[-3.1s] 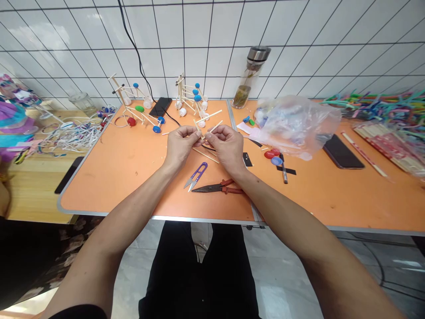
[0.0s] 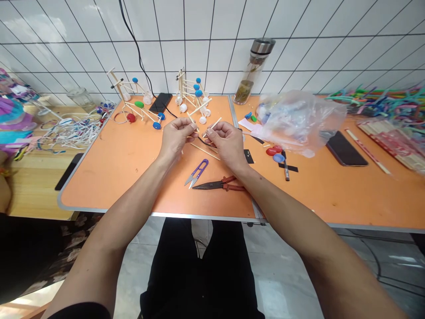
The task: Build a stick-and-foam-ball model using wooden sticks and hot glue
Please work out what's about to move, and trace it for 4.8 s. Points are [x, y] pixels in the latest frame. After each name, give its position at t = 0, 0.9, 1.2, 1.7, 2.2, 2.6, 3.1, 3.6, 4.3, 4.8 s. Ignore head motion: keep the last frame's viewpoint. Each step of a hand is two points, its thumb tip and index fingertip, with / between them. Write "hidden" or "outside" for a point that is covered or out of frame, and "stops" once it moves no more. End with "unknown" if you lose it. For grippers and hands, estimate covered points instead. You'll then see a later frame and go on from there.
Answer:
wooden stick frame with white caps: [191, 125] [181, 122] [179, 121] [177, 120] [179, 119] [176, 120] [173, 118] [171, 118] [175, 117] [179, 118]
short wooden stick: [212, 127] [195, 150] [193, 155] [198, 154] stops
black hot glue gun: hidden [231, 134] [231, 134] [231, 134] [231, 134] [230, 132] [226, 121] [221, 119] stops
left hand: [201, 122]/[194, 125] [193, 115]/[185, 122] [191, 113]/[181, 120] [188, 110]/[179, 120] [189, 111]/[181, 119] [187, 111]/[179, 118] [181, 110]/[176, 115] [179, 109]/[174, 113] [185, 109]/[179, 117] [190, 110]/[182, 118]
right hand: [203, 126]/[210, 134] [201, 152]/[200, 157] [200, 155]/[199, 159] [224, 129]/[222, 132] [242, 130]/[245, 130] [231, 145]/[237, 133] [229, 135]/[233, 125] [221, 129]/[224, 135] [223, 122]/[223, 133] [220, 123]/[222, 136]

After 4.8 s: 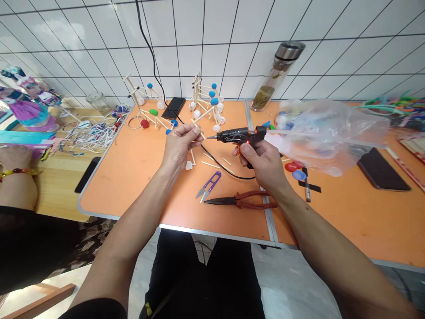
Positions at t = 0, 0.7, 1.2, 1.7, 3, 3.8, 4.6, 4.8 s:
black hot glue gun: [240, 136] [239, 136] [239, 136] [239, 136] [239, 136] [247, 142] [247, 147] [247, 147]
left hand: [206, 124]/[198, 130] [205, 124]/[198, 130] [206, 124]/[198, 130] [205, 125]/[198, 130] [206, 124]/[197, 130] [201, 123]/[195, 128] [198, 120]/[191, 127] [197, 120]/[191, 127]
right hand: [240, 142]/[239, 152] [239, 143]/[237, 152] [239, 143]/[237, 153] [240, 143]/[238, 153] [238, 142]/[239, 153] [243, 149]/[251, 149] [210, 161]/[207, 161] [214, 162]/[207, 161]

